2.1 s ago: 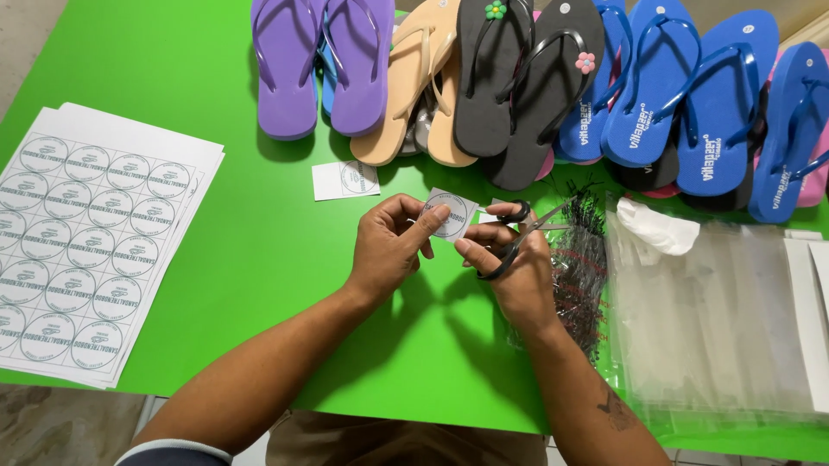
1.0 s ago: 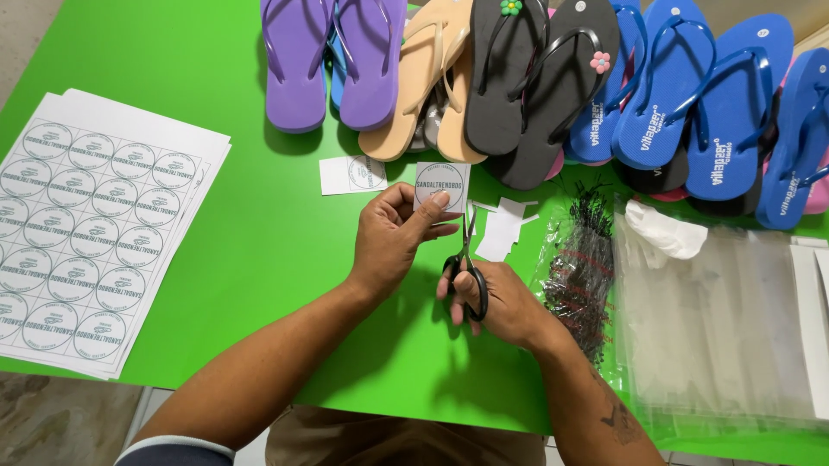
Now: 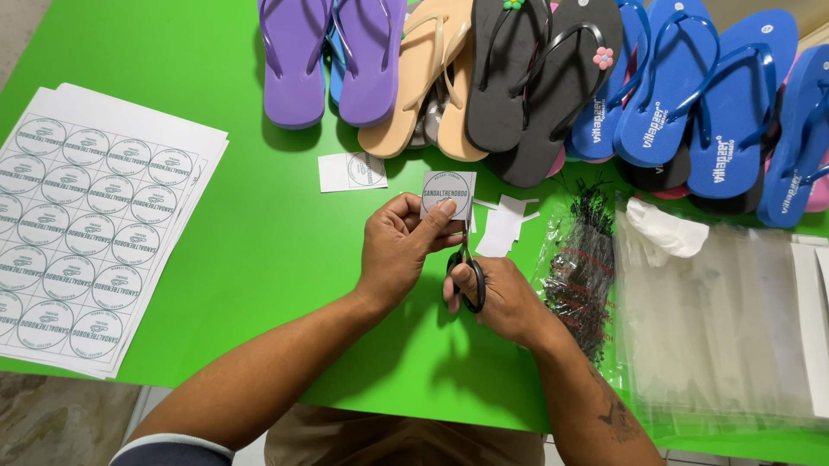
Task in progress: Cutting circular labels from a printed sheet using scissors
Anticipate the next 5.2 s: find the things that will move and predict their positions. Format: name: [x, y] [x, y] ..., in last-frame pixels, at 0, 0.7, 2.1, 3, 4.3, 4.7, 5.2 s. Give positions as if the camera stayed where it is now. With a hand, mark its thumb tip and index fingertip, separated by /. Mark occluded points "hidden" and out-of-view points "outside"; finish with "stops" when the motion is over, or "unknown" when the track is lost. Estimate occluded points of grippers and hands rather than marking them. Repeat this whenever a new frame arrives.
square paper label with round logo: [448, 195] [448, 195] [444, 193] [441, 191] [440, 210] stops

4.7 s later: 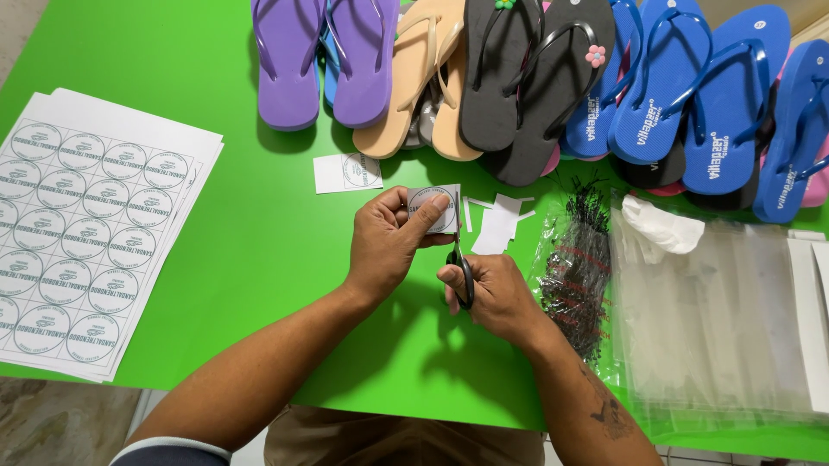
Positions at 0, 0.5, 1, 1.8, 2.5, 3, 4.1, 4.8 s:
black-handled scissors: [459, 256] [458, 254] [458, 253] [458, 255] [458, 253] [457, 253] [540, 237] [537, 237]
square paper label with round logo: [433, 210] [432, 209] [432, 209] [432, 216] [431, 215] [431, 216] [455, 222] [430, 198]
left hand: [442, 196]/[435, 209] [441, 196]/[434, 207] [442, 195]/[435, 207] [448, 199]/[442, 208] [447, 199]/[441, 208] [446, 199]/[440, 208] [457, 206]/[459, 207] [412, 205]/[407, 209]
right hand: [439, 262]/[452, 302] [436, 261]/[451, 303] [438, 263]/[453, 305] [436, 263]/[449, 301] [435, 261]/[450, 301] [435, 258]/[451, 300] [477, 227]/[506, 215] [481, 221]/[508, 214]

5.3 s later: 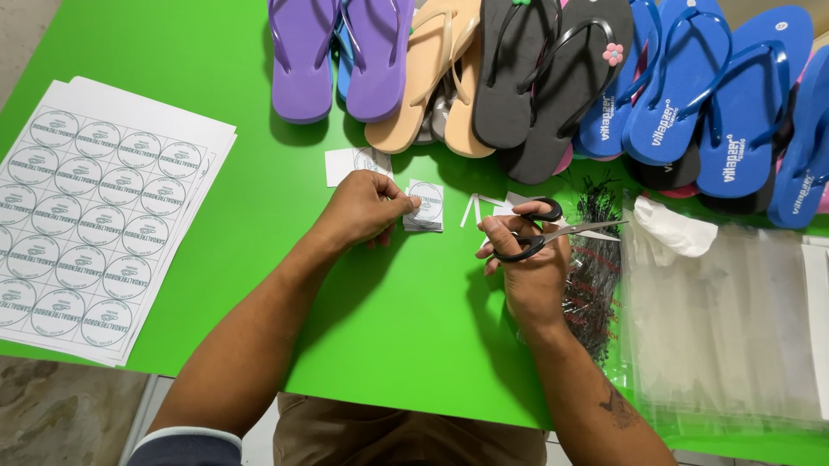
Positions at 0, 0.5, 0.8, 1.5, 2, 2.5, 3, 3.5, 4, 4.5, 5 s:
black-handled scissors: [545, 234] [546, 235] [546, 234] [539, 237] [537, 236] [539, 238] [534, 238] [548, 232] [583, 233] [473, 247] [465, 258]
paper label with round logo and blank margin: [361, 162] [361, 162] [361, 162] [367, 178] [366, 178] [364, 178] [387, 160] [460, 198] [479, 216] [434, 154] [454, 186]
left hand: [410, 207]/[406, 214] [408, 206]/[392, 219] [354, 149]/[338, 151] [357, 181]/[327, 163] [356, 190]/[343, 172] [368, 199]/[349, 164] [402, 176]/[387, 139] [466, 196]/[464, 202] [472, 222]/[457, 226] [431, 162]/[421, 177] [451, 187]/[442, 202]
right hand: [490, 218]/[519, 210] [490, 219]/[517, 210] [489, 220]/[515, 211] [480, 227]/[509, 216] [478, 227]/[506, 215] [477, 229]/[505, 217] [473, 230]/[501, 217] [486, 222]/[521, 208] [519, 211]/[552, 202] [470, 252]/[449, 284] [458, 258]/[440, 288]

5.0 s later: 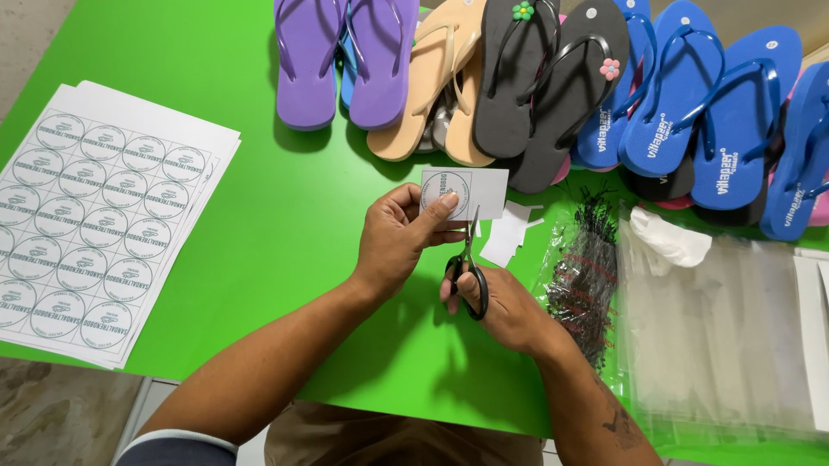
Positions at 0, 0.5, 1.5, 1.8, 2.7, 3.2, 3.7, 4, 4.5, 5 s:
paper label with round logo and blank margin: [459, 194] [461, 197] [461, 199] [460, 197] [458, 195] [456, 195] [455, 195] [455, 195] [448, 198] [461, 212]
right hand: [460, 265]/[442, 295] [459, 262]/[446, 298] [458, 259]/[448, 299] [456, 260]/[448, 301] [452, 259]/[449, 304] [451, 259]/[448, 305] [449, 259]/[449, 307] [449, 259]/[450, 307] [443, 265]/[450, 308] [453, 265]/[451, 302]

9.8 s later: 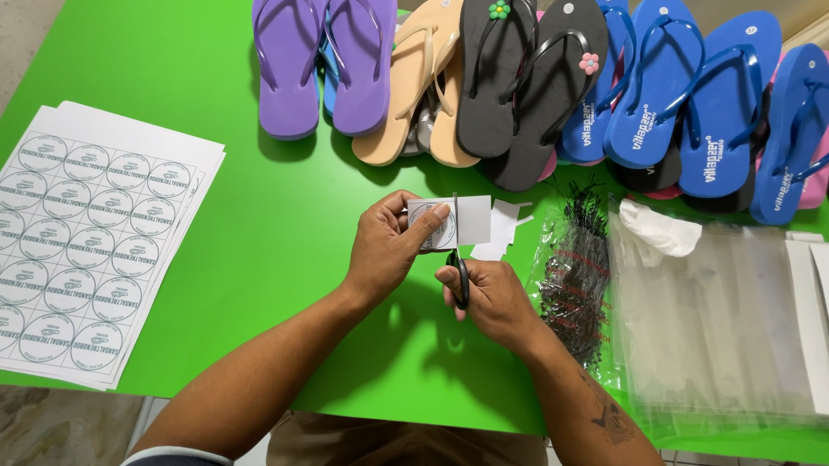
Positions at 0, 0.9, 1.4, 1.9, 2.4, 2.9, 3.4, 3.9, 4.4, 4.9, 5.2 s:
black-handled scissors: [457, 256] [468, 247] [528, 238] [545, 235] [541, 235] [479, 251] [473, 256] [463, 273] stops
paper label with round logo and blank margin: [443, 223] [439, 223] [444, 213] [473, 219] [469, 214] [434, 190] [425, 182] [441, 198] stops
left hand: [446, 206]/[435, 215] [450, 206]/[440, 212] [452, 224]/[444, 207] [482, 236]/[472, 227] [468, 220]/[459, 227] [437, 199]/[426, 200] [436, 193]/[427, 200] [451, 209]/[439, 218] stops
right hand: [438, 262]/[447, 304] [445, 244]/[450, 296] [473, 232]/[486, 223] [489, 224]/[517, 208] [486, 225]/[505, 214] [457, 253]/[450, 286] [447, 263]/[452, 292] [448, 273]/[445, 302] [452, 267]/[448, 308] stops

